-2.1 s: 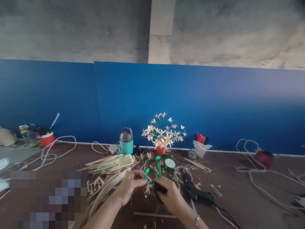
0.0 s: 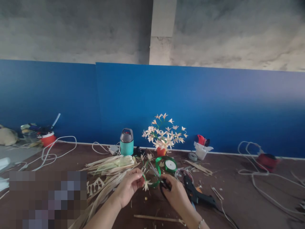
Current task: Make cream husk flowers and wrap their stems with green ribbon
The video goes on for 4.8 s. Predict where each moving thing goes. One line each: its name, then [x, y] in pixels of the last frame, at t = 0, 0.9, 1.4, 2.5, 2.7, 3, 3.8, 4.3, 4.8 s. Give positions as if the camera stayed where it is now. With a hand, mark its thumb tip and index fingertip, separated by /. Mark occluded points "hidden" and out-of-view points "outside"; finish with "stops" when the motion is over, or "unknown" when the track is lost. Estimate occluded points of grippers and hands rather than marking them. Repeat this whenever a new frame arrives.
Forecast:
cream husk flower: [146, 184] [151, 190] [157, 194] [160, 182] [159, 183] [159, 180] [149, 179] [146, 158] hidden
left hand: [143, 175]/[142, 179] [148, 179]/[148, 182] [153, 183]/[154, 190] [161, 193]/[157, 194] [159, 192]/[153, 197] [161, 193]/[157, 195] [150, 182]/[149, 185] [142, 164]/[143, 161] [153, 207]/[149, 200]
right hand: [164, 187]/[161, 178] [164, 190]/[161, 184] [159, 192]/[154, 192] [156, 186]/[160, 195] [154, 187]/[157, 192] [158, 184]/[162, 192] [161, 179]/[159, 173] [162, 181]/[159, 180] [164, 181]/[160, 180]

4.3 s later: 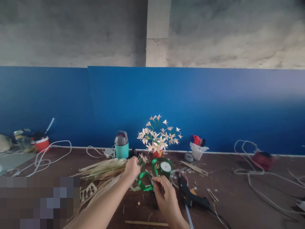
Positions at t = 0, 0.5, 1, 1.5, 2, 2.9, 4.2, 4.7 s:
black-handled scissors: [153, 187] [153, 187] [153, 187] [153, 187] [153, 187] [152, 186] [141, 195] [144, 204]
cream husk flower: [135, 188] [138, 188] [142, 188] [144, 181] [141, 187] [127, 171] [132, 175] [128, 170]
left hand: [138, 166]/[139, 163] [145, 211]/[142, 204] [143, 189]/[144, 192] [143, 184]/[143, 182] [146, 189]/[144, 192] [131, 173]/[131, 172] [136, 178]/[135, 177] [133, 175]/[132, 174]
right hand: [156, 184]/[153, 183] [158, 183]/[154, 182] [153, 182]/[150, 187] [148, 187]/[149, 192] [146, 189]/[147, 195] [154, 194]/[153, 182] [143, 190]/[143, 195] [151, 215]/[149, 203]

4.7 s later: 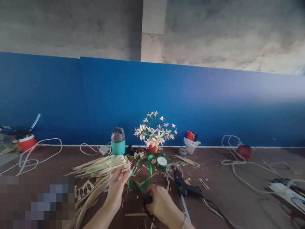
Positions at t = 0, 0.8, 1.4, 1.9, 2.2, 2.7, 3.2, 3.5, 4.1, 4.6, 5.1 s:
black-handled scissors: [144, 197] [137, 196] stops
cream husk flower: [126, 166] [127, 167] [124, 166] [124, 165] [124, 165] [124, 166] [125, 167] [125, 167] [132, 169] [134, 170] [132, 168]
green ribbon trailing from its spool: [150, 165] [150, 165] [150, 165] [150, 165] [150, 165] [146, 162] [141, 163] [147, 164] stops
left hand: [131, 171]/[130, 169] [132, 171]/[131, 172] [128, 168]/[127, 169] [128, 168]/[126, 170] [128, 168]/[126, 170] [128, 168]/[127, 171] [128, 169]/[128, 173] [128, 169]/[128, 171] [132, 173]/[134, 174] [134, 175]/[137, 176] [133, 173]/[134, 174]
right hand: [149, 207]/[147, 196] [158, 176]/[156, 178] [162, 182]/[161, 182] [160, 178]/[157, 174] [164, 181]/[164, 180] [162, 172]/[158, 174] [163, 160]/[161, 161] [177, 138]/[176, 142] [138, 182]/[140, 191] [138, 186]/[139, 193] [141, 185]/[143, 190]

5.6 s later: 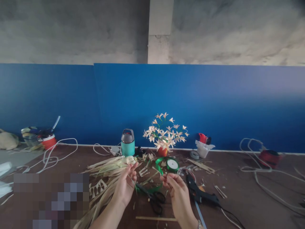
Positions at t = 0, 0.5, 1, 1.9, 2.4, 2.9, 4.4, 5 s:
cream husk flower: [132, 163] [124, 160] [137, 166] [140, 167] [152, 178] [156, 182] [140, 168] [138, 167]
left hand: [131, 167]/[132, 165] [123, 166]/[124, 164] [139, 171]/[139, 171] [141, 173]/[143, 172] [152, 184]/[151, 185] [149, 189]/[148, 170] [140, 171]/[140, 170] [138, 170]/[138, 170]
right hand: [167, 176]/[170, 178] [175, 223]/[155, 180] [147, 199]/[141, 203] [148, 201]/[143, 201] [157, 180]/[157, 185] [159, 178]/[163, 187] [150, 193]/[145, 201] [150, 194]/[144, 201]

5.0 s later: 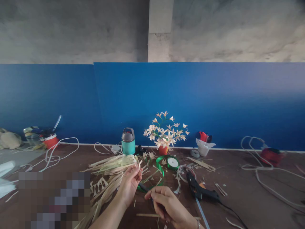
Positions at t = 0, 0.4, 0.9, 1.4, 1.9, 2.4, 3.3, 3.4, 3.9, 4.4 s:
left hand: [138, 168]/[138, 168] [138, 168]/[138, 168] [139, 169]/[139, 169] [140, 170]/[139, 171] [140, 171]/[139, 162] [140, 173]/[139, 169] [142, 171]/[139, 172] [142, 171]/[139, 172] [143, 171]/[139, 174] [143, 171]/[142, 174]
right hand: [151, 191]/[145, 198] [151, 192]/[145, 199] [150, 192]/[144, 200] [151, 192]/[145, 200] [151, 193]/[145, 200] [151, 194]/[145, 194] [152, 191]/[145, 189] stops

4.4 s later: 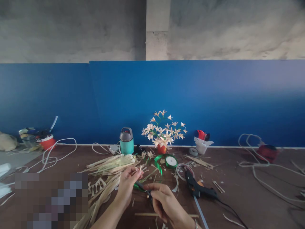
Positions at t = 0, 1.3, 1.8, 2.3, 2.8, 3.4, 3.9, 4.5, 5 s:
cream husk flower: [140, 169] [143, 171] [142, 170] [142, 170] [143, 170] [144, 171] [144, 172] [144, 168] [145, 173]
left hand: [142, 171]/[140, 173] [145, 174]/[141, 176] [143, 173]/[142, 175] [144, 173]/[141, 175] [145, 174]/[142, 176] [145, 175]/[142, 178] [147, 175]/[143, 178] [145, 173]/[147, 173] [148, 176]/[149, 179]
right hand: [151, 191]/[144, 187] [150, 187]/[144, 184] [149, 188]/[144, 184] [150, 188]/[144, 185] [150, 188]/[144, 185] [149, 186]/[143, 184] [147, 185]/[143, 186] [149, 183]/[145, 190] [149, 182]/[148, 192]

